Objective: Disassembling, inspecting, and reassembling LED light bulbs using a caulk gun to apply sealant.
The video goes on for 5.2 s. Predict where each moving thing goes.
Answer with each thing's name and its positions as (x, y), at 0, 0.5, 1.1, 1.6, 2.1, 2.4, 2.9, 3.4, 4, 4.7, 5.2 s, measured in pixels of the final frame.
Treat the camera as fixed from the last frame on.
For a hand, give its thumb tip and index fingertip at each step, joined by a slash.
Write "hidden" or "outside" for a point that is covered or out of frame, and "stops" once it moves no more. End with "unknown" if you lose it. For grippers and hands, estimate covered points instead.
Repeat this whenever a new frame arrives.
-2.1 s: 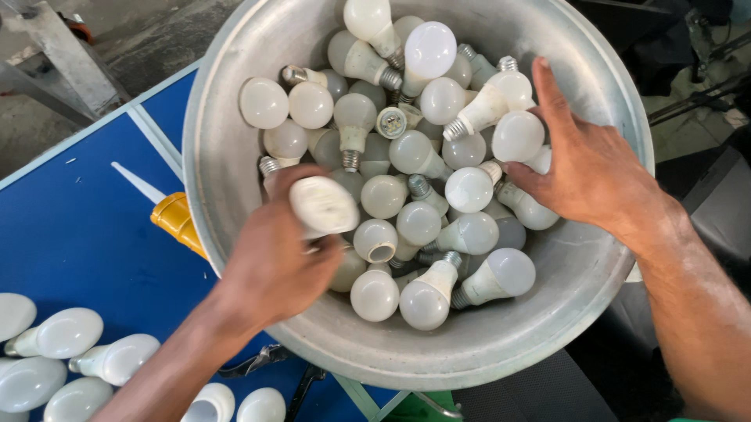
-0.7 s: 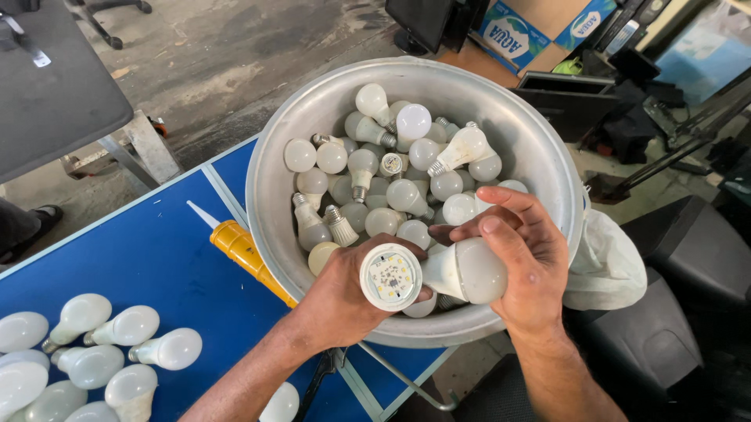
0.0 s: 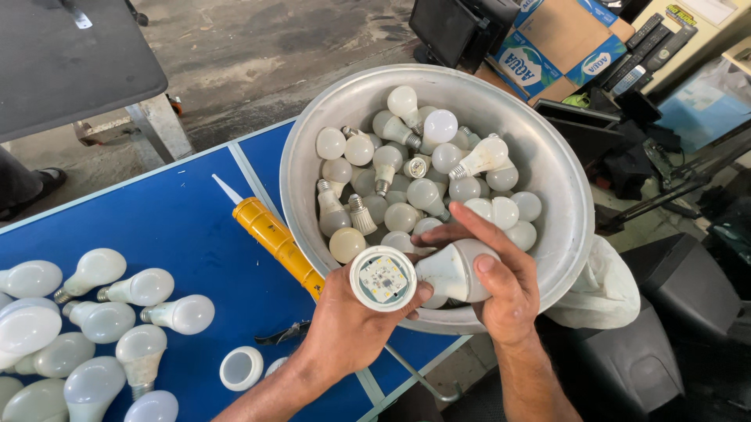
white bulb base with LED board: (383, 279) (394, 314) (377, 358) (361, 314) (367, 301) (369, 216) (368, 182) (394, 204) (370, 201) stops
frosted white bulb dome: (476, 270) (466, 280) (448, 280) (448, 298) (441, 286) (469, 248) (499, 236) (529, 231) (534, 230) (530, 235) (343, 348)
white bulb base with screw cap: (439, 272) (436, 284) (414, 293) (416, 300) (413, 287) (426, 247) (430, 257) (430, 257) (430, 237) (431, 215) (310, 341)
left hand: (431, 291)/(417, 277) (422, 314)/(421, 293) (415, 337)/(398, 287) (407, 319)/(398, 291) (407, 306)/(393, 278) (413, 226)/(395, 234) (408, 199)/(382, 186) (372, 218)/(382, 206) (427, 261)/(428, 265) (437, 204)/(422, 205) (283, 340)/(305, 316)
right hand: (482, 259)/(456, 209) (467, 268)/(441, 222) (457, 293)/(443, 219) (456, 302)/(428, 250) (446, 265)/(417, 248) (481, 220)/(459, 205) (494, 218)/(499, 194) (533, 230)/(520, 199) (544, 231)/(535, 194) (514, 241)/(553, 198) (330, 384)/(331, 302)

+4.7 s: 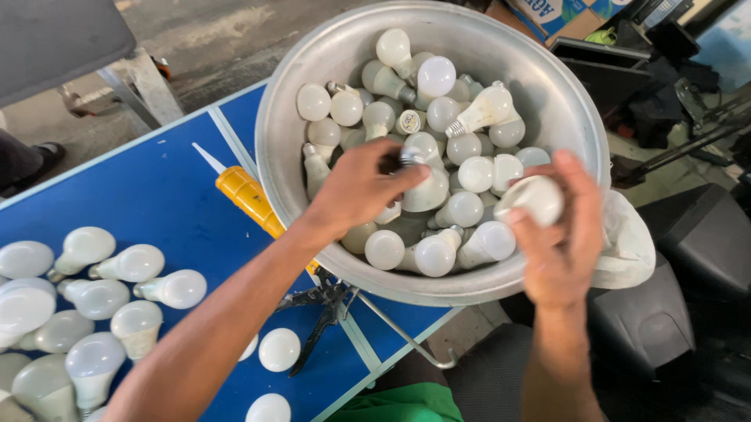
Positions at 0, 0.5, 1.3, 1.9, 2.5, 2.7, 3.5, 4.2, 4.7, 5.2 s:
white bulb base with LED board: (364, 168) (364, 168) (364, 168) (364, 168) (364, 168) (364, 168) (364, 168) (364, 168) (364, 168) (381, 183)
frosted white bulb dome: (533, 203) (333, 324) outside (294, 404) (278, 355) (254, 354) (280, 346) (351, 125) (362, 144) (355, 148)
white bulb base with screw cap: (422, 183) (297, 320) outside outside (264, 368) (235, 371) (260, 359) hidden hidden (327, 150)
frosted white bulb dome: (506, 171) (506, 171) (506, 171) (506, 171) (506, 171) (506, 171) (506, 171) (506, 171) (506, 171) (538, 159)
left hand: (428, 170)/(414, 171) (258, 327)/(286, 299) outside outside/(274, 414) (247, 387)/(246, 354) (258, 410)/(264, 355) (306, 398)/(298, 323) (367, 146)/(348, 101) (343, 163)/(376, 112) (379, 206)/(384, 165)
right hand: (514, 210)/(560, 159) (308, 372)/(300, 290) outside outside/(227, 392) (231, 375)/(204, 325) (217, 382)/(206, 302) (289, 390)/(283, 302) (518, 213)/(535, 168) (588, 202)/(627, 150) (524, 178)/(545, 101)

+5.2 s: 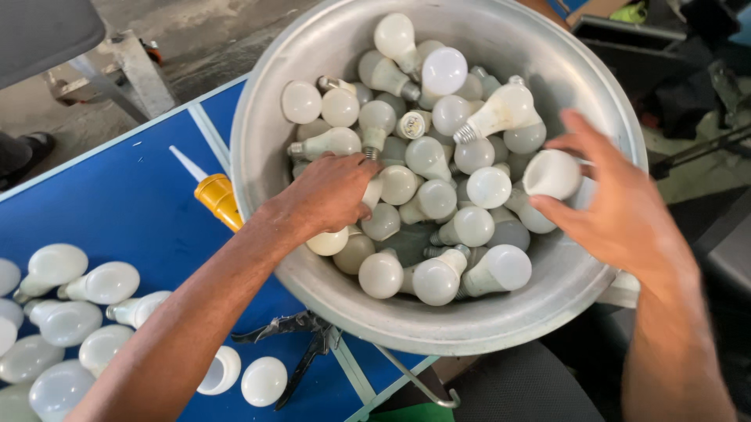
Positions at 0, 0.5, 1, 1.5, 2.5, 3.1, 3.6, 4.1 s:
white bulb base with LED board: (371, 193) (343, 329) outside outside outside outside (270, 400) (280, 320)
frosted white bulb dome: (552, 176) (427, 302) (262, 416) (261, 381) (296, 419) outside (304, 391) (300, 288)
left hand: (369, 219)/(376, 171) (362, 372)/(381, 266) outside/(217, 373) outside/(261, 343) (251, 389)/(313, 390) outside/(267, 414) outside/(279, 371) (242, 294)/(310, 263)
right hand: (534, 202)/(565, 111) (402, 365)/(451, 253) outside/(193, 399) outside/(206, 306) outside/(172, 420) outside/(186, 377) (278, 358)/(233, 320) (438, 265)/(408, 182)

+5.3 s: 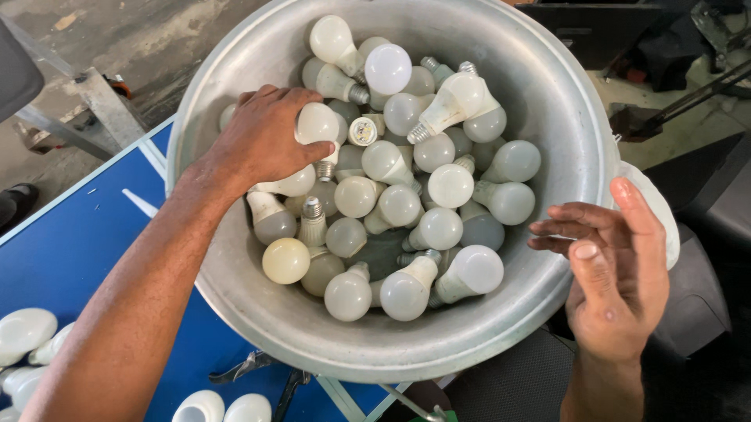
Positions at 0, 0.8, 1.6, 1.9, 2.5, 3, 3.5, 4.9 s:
frosted white bulb dome: (317, 125) (308, 138) stops
off-white bulb base with screw cap: hidden hidden (382, 209) outside outside outside outside outside
glossy white bulb dome: (249, 410) (249, 410) (249, 410) (249, 410) (263, 404) outside outside outside
left hand: (331, 149)/(317, 97) (408, 215)/(404, 226) (383, 230)/(396, 189) outside outside outside outside outside
right hand: (583, 246)/(619, 186) (567, 254)/(621, 199) (569, 252)/(627, 207) outside/(459, 378) outside/(230, 376) outside outside outside

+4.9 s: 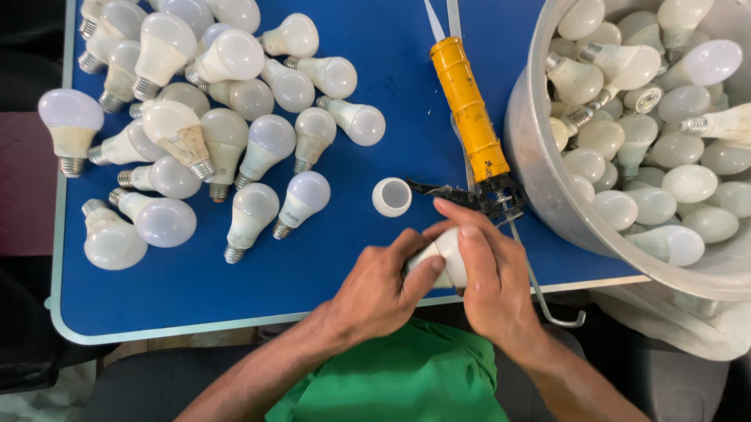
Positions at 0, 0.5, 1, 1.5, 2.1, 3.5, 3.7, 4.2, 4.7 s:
off-white bulb base with screw cap: (424, 265) (408, 280) (429, 282) (441, 275) (439, 256) (432, 225) (440, 223) (651, 188) hidden
glossy white bulb dome: (456, 257) (454, 281) (461, 276) (467, 275) (460, 253) (458, 200) (466, 192) (686, 150) hidden
left hand: (442, 260)/(436, 251) (442, 291)/(419, 300) (463, 317)/(439, 293) (447, 302)/(446, 274) (427, 279)/(425, 252) (439, 205)/(463, 226) (423, 183)/(478, 238) (400, 234)/(402, 222) (404, 298)/(394, 244)
right hand: (469, 223)/(437, 202) (452, 303)/(421, 230) (468, 269)/(439, 220) (479, 254)/(452, 214) (471, 224)/(444, 185) (478, 206)/(481, 141) (472, 224)/(503, 142) (687, 180)/(720, 121) (630, 169)/(688, 109)

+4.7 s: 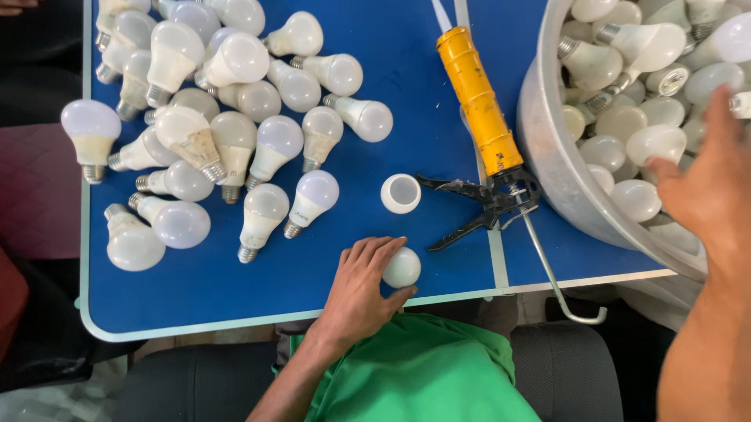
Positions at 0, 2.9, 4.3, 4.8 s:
small white bulb dome: (400, 267) (356, 241) (388, 236) hidden
small hollow white bulb dome: (400, 193) (400, 193) (400, 193) (435, 234)
long white LED bulb: hidden (676, 200) (713, 168) (713, 168)
left hand: (414, 293)/(404, 238) (332, 236)/(356, 218) (399, 281)/(363, 237) (400, 275)/(386, 221)
right hand: (652, 157)/(716, 91) (633, 250)/(610, 232) (442, 242)/(471, 176) (439, 262)/(434, 191)

